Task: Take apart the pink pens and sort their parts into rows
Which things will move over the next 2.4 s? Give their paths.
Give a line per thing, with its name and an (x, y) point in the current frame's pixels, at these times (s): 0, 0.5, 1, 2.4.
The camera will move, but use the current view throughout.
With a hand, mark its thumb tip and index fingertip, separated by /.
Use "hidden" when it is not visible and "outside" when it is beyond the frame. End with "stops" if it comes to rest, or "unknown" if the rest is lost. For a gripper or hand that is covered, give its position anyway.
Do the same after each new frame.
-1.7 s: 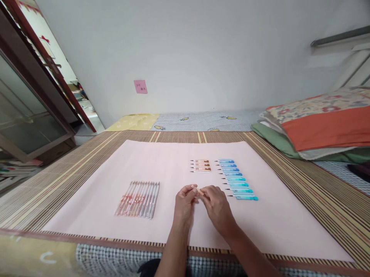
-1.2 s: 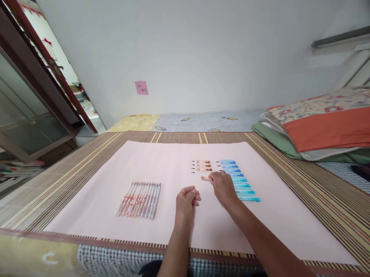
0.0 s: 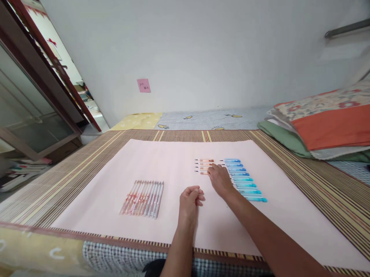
left hand: (201, 188)/(199, 188) (200, 188)/(199, 188) (200, 188)/(199, 188) (228, 242)/(224, 218)
right hand: (210, 171)/(210, 174) (211, 171)/(209, 174) (211, 171)/(209, 174) outside

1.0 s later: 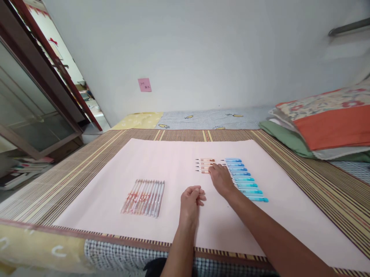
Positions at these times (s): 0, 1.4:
left hand: (201, 187)/(200, 188) (229, 242)/(225, 217)
right hand: (212, 171)/(210, 173) outside

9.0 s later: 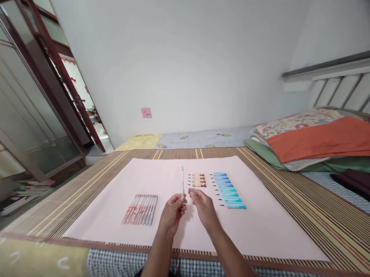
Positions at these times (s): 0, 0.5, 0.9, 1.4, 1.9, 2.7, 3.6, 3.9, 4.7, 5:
pale grey-pink pen (barrel): (183, 184) (182, 196) (189, 194) (196, 195) (197, 195) (199, 193) (206, 191) (208, 191) stops
left hand: (186, 196)/(185, 197) (185, 197)/(184, 193) (183, 196)/(182, 192) (192, 199)/(190, 198) (187, 193)/(191, 205) (190, 195)/(188, 197) (186, 194)/(184, 198) (185, 194)/(183, 197) (181, 195)/(179, 197) (179, 194)/(178, 197)
right hand: (190, 190)/(187, 192) (186, 201)/(181, 199) (192, 195)/(190, 195) (194, 192)/(193, 197) (192, 192)/(192, 197) (195, 191)/(197, 199) (202, 189)/(201, 191) (202, 189)/(204, 191) (206, 187)/(206, 188) (205, 189)/(207, 189)

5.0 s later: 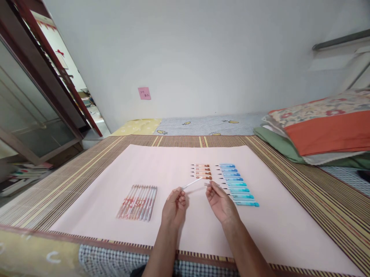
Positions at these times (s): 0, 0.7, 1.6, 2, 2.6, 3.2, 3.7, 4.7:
pale grey-pink pen (barrel): (216, 185) (186, 205) (192, 212) (193, 214) stops
white pen refill with dark tip: (191, 183) (185, 182) (209, 182) (214, 192) (201, 193) hidden hidden hidden
small translucent pen tip cone: hidden hidden (190, 188) (191, 189) (191, 192) (203, 180) stops
left hand: (181, 188)/(179, 191) (179, 185)/(177, 191) (187, 186)/(185, 192) (189, 188)/(186, 192) (195, 194)/(192, 191) (191, 190)/(191, 191) stops
right hand: (211, 183)/(213, 183) (181, 208)/(185, 208) (220, 179)/(219, 180) (222, 179)/(218, 180) (202, 194)/(198, 195) (211, 181)/(208, 181) (210, 180)/(208, 180) (210, 174)/(210, 177)

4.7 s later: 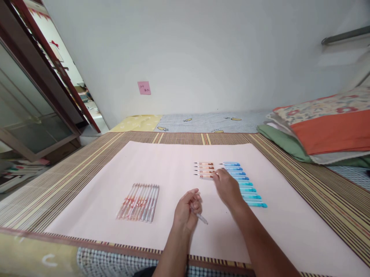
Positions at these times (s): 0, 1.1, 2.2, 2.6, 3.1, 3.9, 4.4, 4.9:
pale grey-pink pen (barrel): (200, 216) (200, 217) (200, 218) (200, 218) (200, 218) (198, 211) (196, 197) (209, 182)
left hand: (197, 190)/(197, 190) (196, 190)/(197, 191) (197, 190)/(197, 191) (197, 191)/(198, 191) (197, 192)/(198, 191) (189, 186)/(192, 187) (177, 183)/(182, 182) (181, 186)/(184, 184)
right hand: (215, 172)/(214, 176) (216, 183)/(214, 183) (218, 182)/(220, 185) (217, 181)/(218, 184) (216, 180)/(218, 184) (210, 183)/(211, 187) (198, 199)/(198, 200) (216, 183)/(214, 184)

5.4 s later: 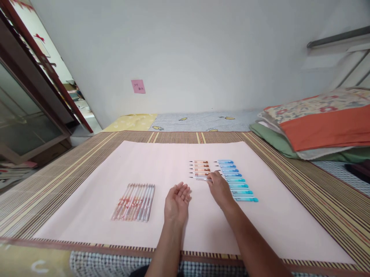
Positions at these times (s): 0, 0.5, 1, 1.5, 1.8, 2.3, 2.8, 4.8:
pale pink pen: (150, 203) (150, 203) (150, 203) (150, 203) (150, 203) (150, 203) (150, 203) (189, 186)
right hand: (209, 180)/(207, 181) (210, 179)/(208, 182) (209, 179)/(208, 183) (208, 179)/(207, 183) (210, 178)/(208, 181) (215, 178)/(210, 176) (210, 179)/(203, 175) (198, 193)/(199, 197)

